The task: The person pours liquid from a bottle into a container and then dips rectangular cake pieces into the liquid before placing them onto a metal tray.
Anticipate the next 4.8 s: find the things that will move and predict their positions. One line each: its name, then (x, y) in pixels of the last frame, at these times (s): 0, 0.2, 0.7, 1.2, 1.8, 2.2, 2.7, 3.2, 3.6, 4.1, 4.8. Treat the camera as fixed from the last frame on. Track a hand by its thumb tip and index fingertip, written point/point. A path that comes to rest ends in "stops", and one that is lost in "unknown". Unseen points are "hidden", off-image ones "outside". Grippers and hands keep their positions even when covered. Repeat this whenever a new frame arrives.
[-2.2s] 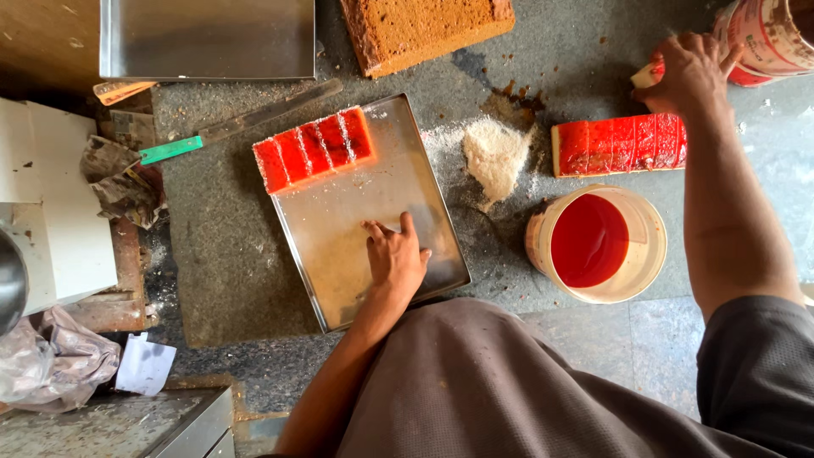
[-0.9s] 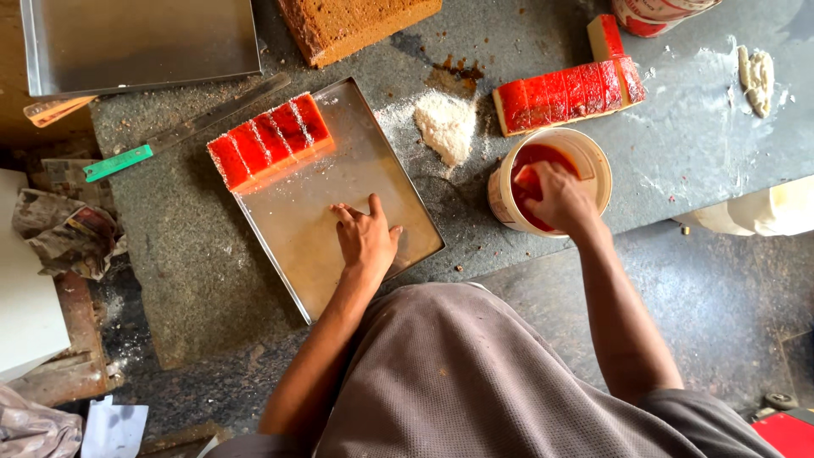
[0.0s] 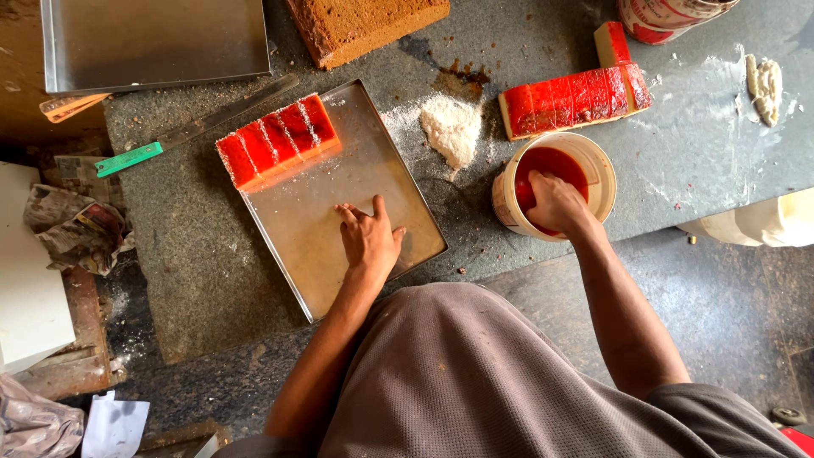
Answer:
red-topped rectangular cake piece: (525, 192) (525, 193) (526, 193) (524, 192) (535, 194) (594, 183) (589, 185) (573, 184) (599, 178) (617, 169) (590, 157)
right hand: (533, 209)/(536, 188) (535, 209)/(536, 190) (531, 209)/(533, 186) (530, 207)/(533, 185) (537, 216)/(537, 182) (592, 203)/(598, 161) (593, 205)/(601, 165) (584, 184)/(590, 156) (619, 162)/(622, 143) (595, 185)/(615, 138) (588, 168)/(606, 116)

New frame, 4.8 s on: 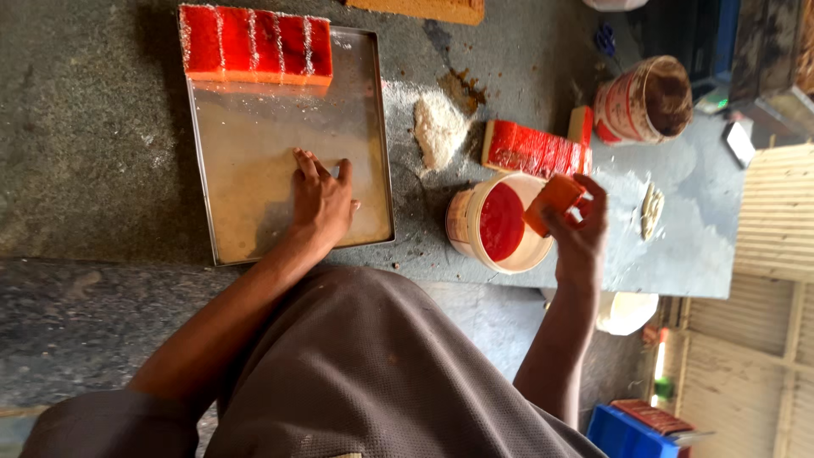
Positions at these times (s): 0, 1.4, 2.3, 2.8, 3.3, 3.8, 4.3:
red-topped rectangular cake piece: (553, 204) (465, 85) (355, 45) stops
red-topped rectangular cake piece: (580, 125) (580, 125) (580, 125) (601, 98) (526, 213) hidden hidden
right hand: (541, 213)/(574, 177) (486, 102)/(458, 64) (550, 53)/(554, 43) (589, 108)/(628, 88) (525, 228)/(524, 191) (493, 230)/(502, 208) (494, 231)/(500, 210)

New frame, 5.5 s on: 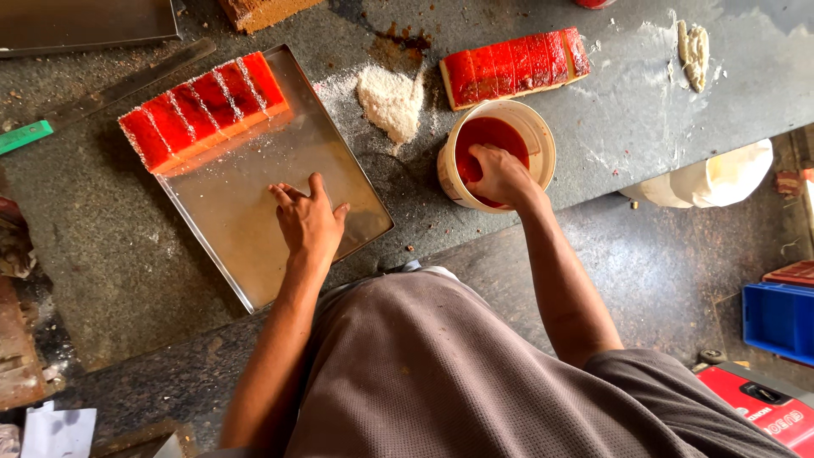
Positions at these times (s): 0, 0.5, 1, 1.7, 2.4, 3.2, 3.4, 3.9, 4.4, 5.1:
red-topped rectangular cake piece: (472, 167) (473, 157) (467, 166) (472, 156) (466, 166) (474, 158) (492, 161) (521, 138) (522, 140) (535, 142)
right hand: (469, 186)/(470, 152) (465, 175)/(481, 139) (469, 182)/(467, 156) (474, 177)/(480, 138) (463, 181)/(462, 158) (471, 176)/(480, 142) (481, 182)/(486, 148) (540, 138)/(545, 110) (514, 146)/(531, 106) (532, 143)/(553, 100)

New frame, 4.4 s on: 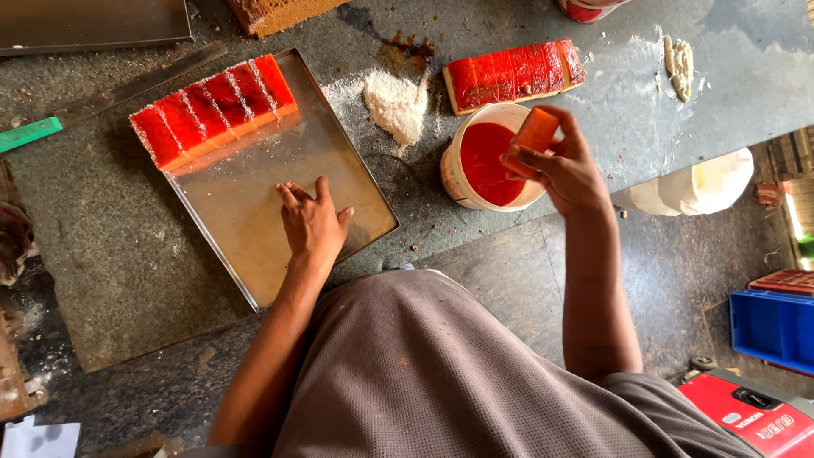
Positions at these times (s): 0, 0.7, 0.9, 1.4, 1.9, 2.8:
red-topped rectangular cake piece: (529, 141) (544, 142) (539, 151) (469, 67) (393, 84) (407, 62)
left hand: (349, 211)/(317, 179) (350, 210)/(319, 180) (350, 213)/(319, 184) (358, 220)/(327, 189) (359, 219)/(325, 194) (362, 212)/(328, 185)
right hand: (521, 148)/(536, 110) (538, 144)/(558, 104) (537, 155)/(544, 122) (463, 89)/(489, 15) (401, 113)/(392, 48) (423, 68)/(384, 21)

